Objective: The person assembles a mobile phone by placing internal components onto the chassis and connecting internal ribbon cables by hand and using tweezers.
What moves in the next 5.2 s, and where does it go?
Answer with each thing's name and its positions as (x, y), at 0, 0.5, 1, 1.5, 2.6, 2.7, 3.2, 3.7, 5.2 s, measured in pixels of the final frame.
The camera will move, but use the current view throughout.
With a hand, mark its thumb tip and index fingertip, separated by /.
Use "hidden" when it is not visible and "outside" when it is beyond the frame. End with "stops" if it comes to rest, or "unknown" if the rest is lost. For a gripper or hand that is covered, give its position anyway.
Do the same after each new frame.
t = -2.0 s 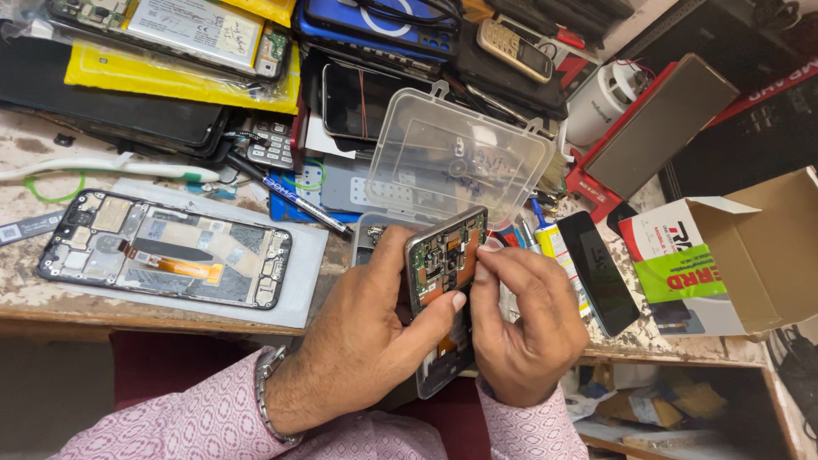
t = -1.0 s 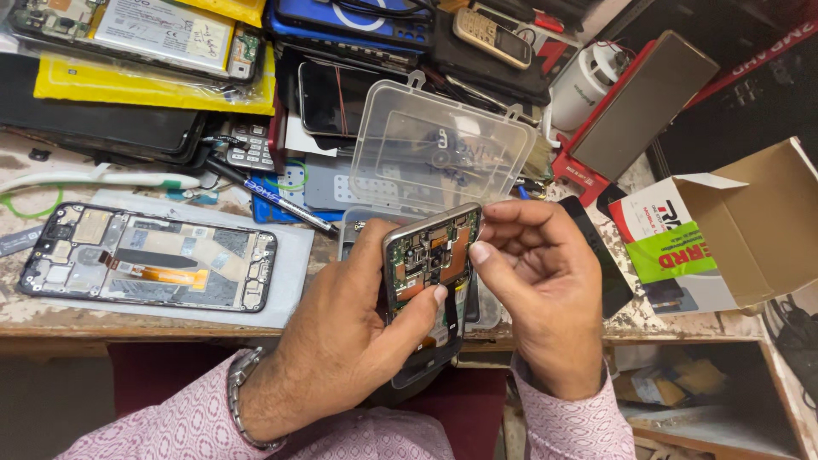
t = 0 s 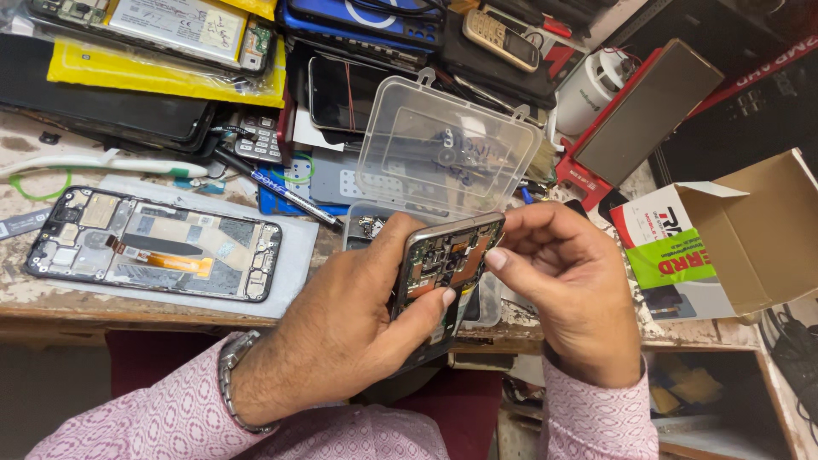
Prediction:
right hand: (495, 256)/(502, 226) (493, 255)/(499, 225) (498, 254)/(504, 230) (495, 256)/(500, 232) (494, 261)/(516, 247) (496, 258)/(521, 250) (494, 259)/(522, 246) stops

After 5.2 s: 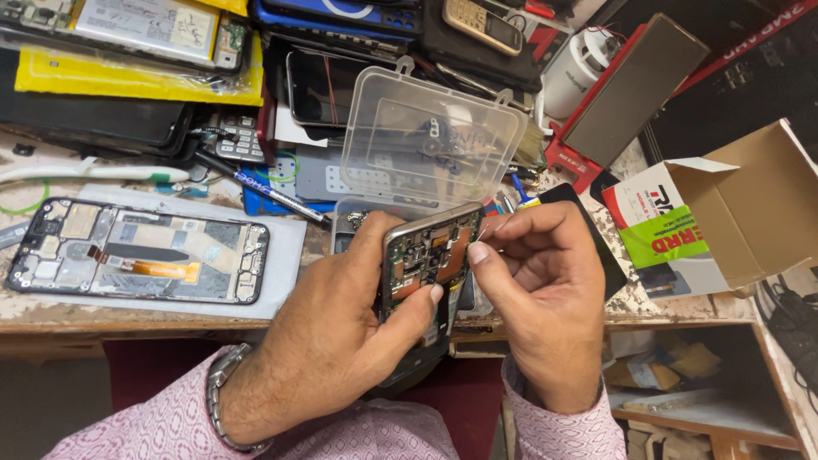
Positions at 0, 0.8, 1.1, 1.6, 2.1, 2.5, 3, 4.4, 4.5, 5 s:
open smartphone with exposed circuit board: (427, 287) (426, 285) (426, 286) (428, 301) (431, 288) (425, 292) (419, 306) (417, 314) stops
left hand: (432, 295)/(409, 244) (429, 296)/(409, 248) (429, 297)/(410, 246) (428, 292)/(425, 228) (433, 295)/(420, 248) (431, 288)/(423, 220) (427, 289)/(423, 218) (424, 298)/(423, 232) stops
right hand: (477, 248)/(507, 229) (477, 251)/(511, 234) (480, 251)/(513, 237) (477, 252)/(510, 237) (481, 251)/(518, 240) (484, 248)/(508, 226) (482, 263)/(498, 232) (473, 279)/(489, 234) (470, 280)/(487, 236) (463, 285)/(475, 253)

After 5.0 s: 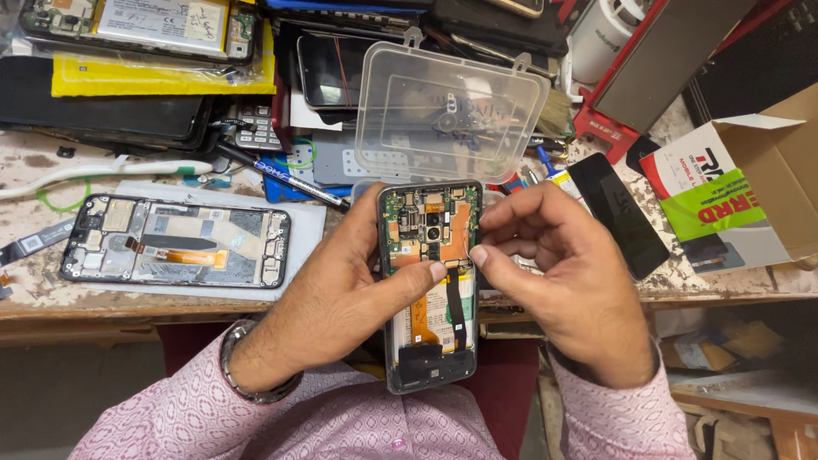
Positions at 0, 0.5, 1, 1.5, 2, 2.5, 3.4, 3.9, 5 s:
right hand: (483, 258)/(494, 225) (477, 258)/(498, 218) (490, 269)/(502, 220) (473, 283)/(498, 231) (481, 245)/(486, 230) (482, 251)/(493, 232) (480, 257)/(493, 213) (480, 258)/(491, 209) (477, 269)/(495, 212)

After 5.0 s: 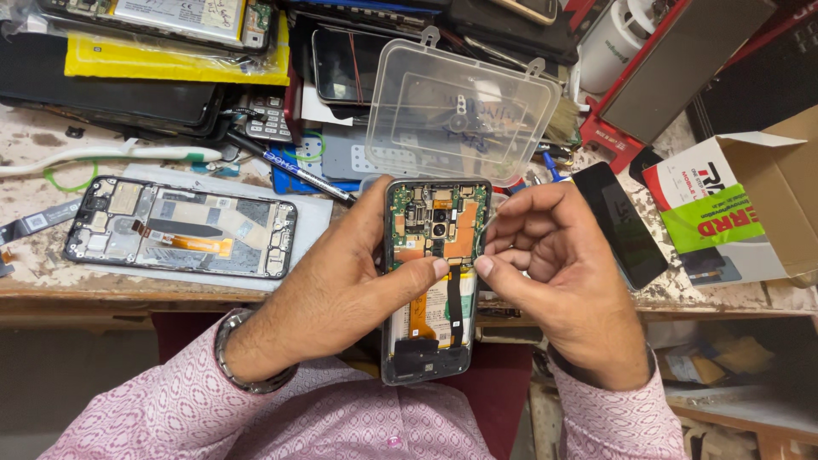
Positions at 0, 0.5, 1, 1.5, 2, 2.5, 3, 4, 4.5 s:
open smartphone with exposed circuit board: (432, 282) (431, 284) (432, 283) (431, 281) (432, 284) (436, 285) (424, 277) (417, 288) (414, 281)
left hand: (438, 267)/(435, 200) (437, 267)/(434, 201) (438, 269)/(437, 204) (438, 266)/(436, 203) (440, 271)/(443, 200) (444, 272)/(444, 196) (462, 258)/(420, 184) (443, 269)/(411, 189) (455, 269)/(410, 181)
right hand: (485, 263)/(505, 208) (480, 267)/(500, 215) (483, 267)/(492, 233) (481, 268)/(483, 220) (482, 272)/(484, 201) (493, 275)/(498, 214) (481, 282)/(486, 219) (483, 254)/(489, 238) (480, 258)/(490, 241)

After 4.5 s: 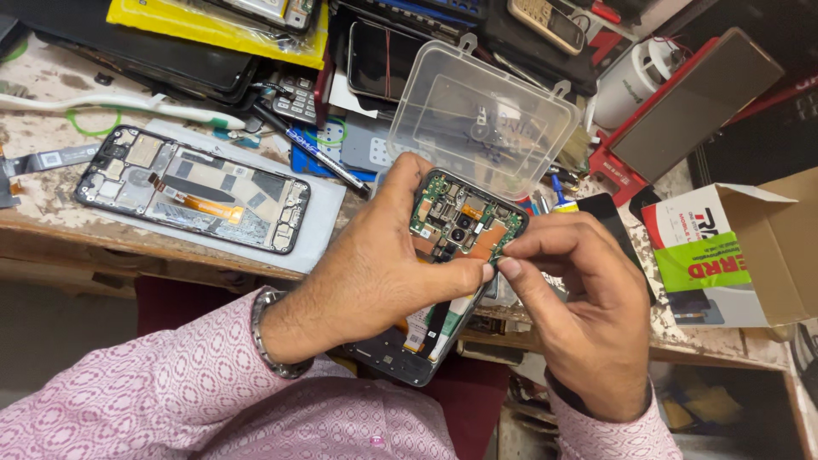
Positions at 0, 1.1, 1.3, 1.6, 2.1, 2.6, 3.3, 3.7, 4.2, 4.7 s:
open smartphone with exposed circuit board: (437, 279) (439, 267) (439, 262) (435, 264) (434, 270) (429, 277) (430, 277) (432, 277) (428, 287) (430, 287)
left hand: (484, 271)/(445, 180) (486, 265)/(439, 182) (479, 259)/(438, 188) (478, 261)/(438, 191) (469, 273)/(430, 188) (465, 271)/(427, 197) (467, 276)/(428, 185) (470, 273)/(432, 186) (470, 271)/(442, 196) (471, 275)/(455, 177)

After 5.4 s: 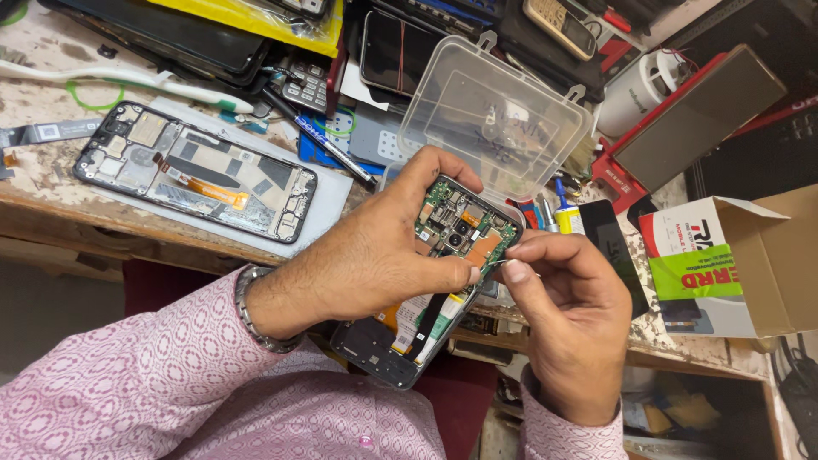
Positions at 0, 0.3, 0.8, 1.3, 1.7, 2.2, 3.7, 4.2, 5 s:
left hand: (472, 273)/(470, 181) (472, 273)/(470, 184) (472, 277)/(470, 186) (475, 273)/(460, 186) (467, 273)/(445, 179) (478, 271)/(452, 178) (469, 265)/(443, 170) stops

